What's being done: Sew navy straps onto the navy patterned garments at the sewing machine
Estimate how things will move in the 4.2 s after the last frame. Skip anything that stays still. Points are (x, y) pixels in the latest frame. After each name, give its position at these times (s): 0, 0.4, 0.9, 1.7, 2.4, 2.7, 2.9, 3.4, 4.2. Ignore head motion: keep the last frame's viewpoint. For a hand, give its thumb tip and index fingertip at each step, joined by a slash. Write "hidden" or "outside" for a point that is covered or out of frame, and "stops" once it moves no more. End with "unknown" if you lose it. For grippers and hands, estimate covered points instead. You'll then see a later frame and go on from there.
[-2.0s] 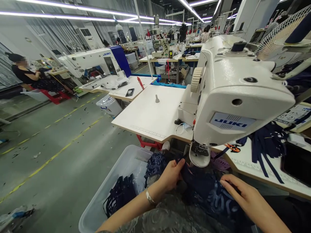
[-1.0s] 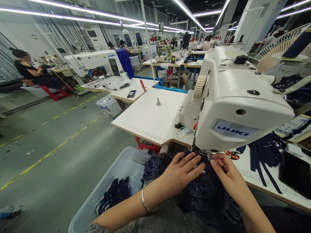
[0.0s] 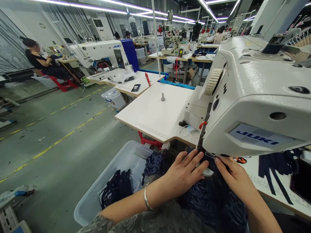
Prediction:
navy patterned garment: (213, 197) (213, 198) (209, 195) (217, 193) (213, 197) (215, 194) (214, 193) (214, 194) (216, 189)
left hand: (203, 177)/(207, 164) (203, 177)/(207, 164) (203, 177)/(203, 161) (201, 174)/(200, 168) (203, 181)/(213, 174) (196, 174)/(208, 166) (195, 171)/(207, 164) (196, 171)/(207, 164) (195, 166)/(208, 159)
right hand: (215, 161)/(209, 155) (215, 161)/(210, 160) (215, 160)/(212, 157) (248, 195)/(246, 193) (215, 162)/(214, 160) (216, 160)/(217, 159) (215, 158)/(216, 157) (216, 158)/(218, 159) (266, 152)/(262, 153)

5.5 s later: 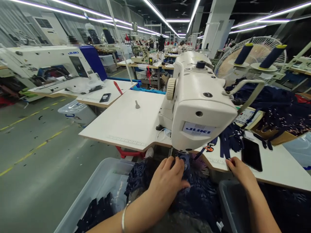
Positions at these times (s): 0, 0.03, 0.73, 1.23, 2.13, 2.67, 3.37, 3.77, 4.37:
navy strap: (230, 164) (230, 166) (195, 159) (199, 157) (191, 155) (191, 157) (186, 157) stops
left hand: (189, 188)/(183, 164) (188, 181)/(183, 165) (178, 171)/(183, 168) (181, 178)/(188, 169) (181, 177)/(189, 170) (184, 176)/(190, 169) (188, 172)/(187, 160) (188, 172)/(188, 160) (188, 173)/(184, 160)
right hand: (227, 160)/(230, 164) (227, 160)/(230, 164) (197, 147)/(198, 154) (192, 161)/(191, 158) (187, 155)/(189, 159) (189, 152)/(192, 160) (186, 138)/(184, 135) unknown

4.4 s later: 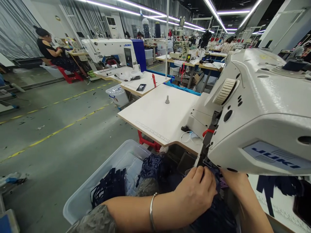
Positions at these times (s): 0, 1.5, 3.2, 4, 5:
navy patterned garment: (220, 210) (219, 214) outside (240, 227) outside
navy strap: (215, 170) (216, 171) hidden (234, 232) hidden
hinged metal bobbin cover: hidden hidden (205, 179) (205, 179) (199, 182)
left hand: (217, 191)/(213, 173) (218, 192)/(217, 176) outside/(215, 231) (225, 211)/(220, 211) (196, 163)/(209, 176)
right hand: (218, 150)/(218, 143) (215, 158)/(214, 152) outside/(257, 232) outside (244, 201)/(236, 197)

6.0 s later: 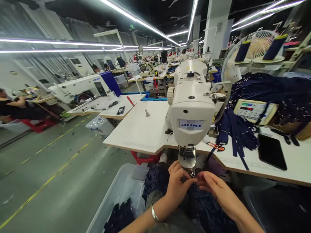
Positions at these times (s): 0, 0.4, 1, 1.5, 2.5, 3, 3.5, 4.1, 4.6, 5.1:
metal bobbin case: (192, 173) (189, 183) (151, 137) (152, 139) stops
empty bobbin: hidden (197, 181) (194, 65) (189, 66) hidden hidden hidden hidden hidden hidden
left hand: (193, 174)/(191, 177) (187, 188)/(194, 178) (154, 137)/(152, 135) (154, 139)/(153, 138) stops
right hand: (205, 174)/(197, 177) (200, 177)/(192, 174) (193, 63)/(190, 63) (188, 66)/(184, 67) (197, 52)/(195, 51) (190, 72)/(190, 74) (175, 53)/(179, 55) (184, 66)/(187, 72) (195, 67)/(193, 76) (204, 66)/(198, 73)

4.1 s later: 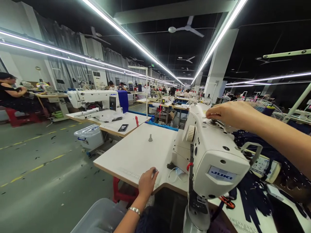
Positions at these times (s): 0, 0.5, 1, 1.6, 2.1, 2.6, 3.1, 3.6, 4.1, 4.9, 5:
metal bobbin case: (155, 171) (156, 171) (155, 170) (155, 172) (155, 171) (150, 178) (174, 205) outside outside outside outside
left hand: (157, 172)/(155, 169) (157, 172)/(155, 169) (158, 172)/(155, 169) (157, 172)/(154, 169) (157, 172)/(155, 169) (154, 176)/(154, 174) outside outside outside outside outside
right hand: (212, 115)/(211, 118) (222, 118)/(219, 124) (228, 119)/(222, 123) (220, 121)/(221, 123) (219, 121)/(222, 120) (294, 125)/(261, 129) (258, 228)/(233, 216) outside outside (228, 203)/(223, 203) (222, 196)/(220, 195)

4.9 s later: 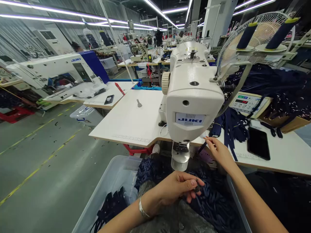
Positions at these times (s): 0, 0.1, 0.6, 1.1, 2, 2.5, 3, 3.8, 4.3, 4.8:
orange thread snips: (207, 138) (206, 138) (225, 149) (204, 169) (239, 153) stops
metal bobbin case: (197, 188) (197, 186) (202, 182) (206, 186) (203, 179) (198, 176) (198, 176) (201, 179) (199, 172) (174, 161)
left hand: (200, 183)/(204, 187) (199, 180)/(204, 183) (203, 179)/(200, 159) (208, 182)/(204, 162) (206, 181)/(205, 167) (200, 174)/(200, 175) (197, 171)/(200, 175) (200, 176)/(202, 173) (195, 177)/(195, 171) (175, 155)/(177, 155)
right hand: (206, 142)/(204, 143) (204, 138)/(202, 137) (224, 153)/(222, 149) (207, 170)/(205, 166) (203, 171)/(204, 180) (203, 174)/(204, 182) (202, 175)/(203, 187) (201, 175)/(199, 179) (209, 171)/(205, 170) (211, 171)/(207, 173)

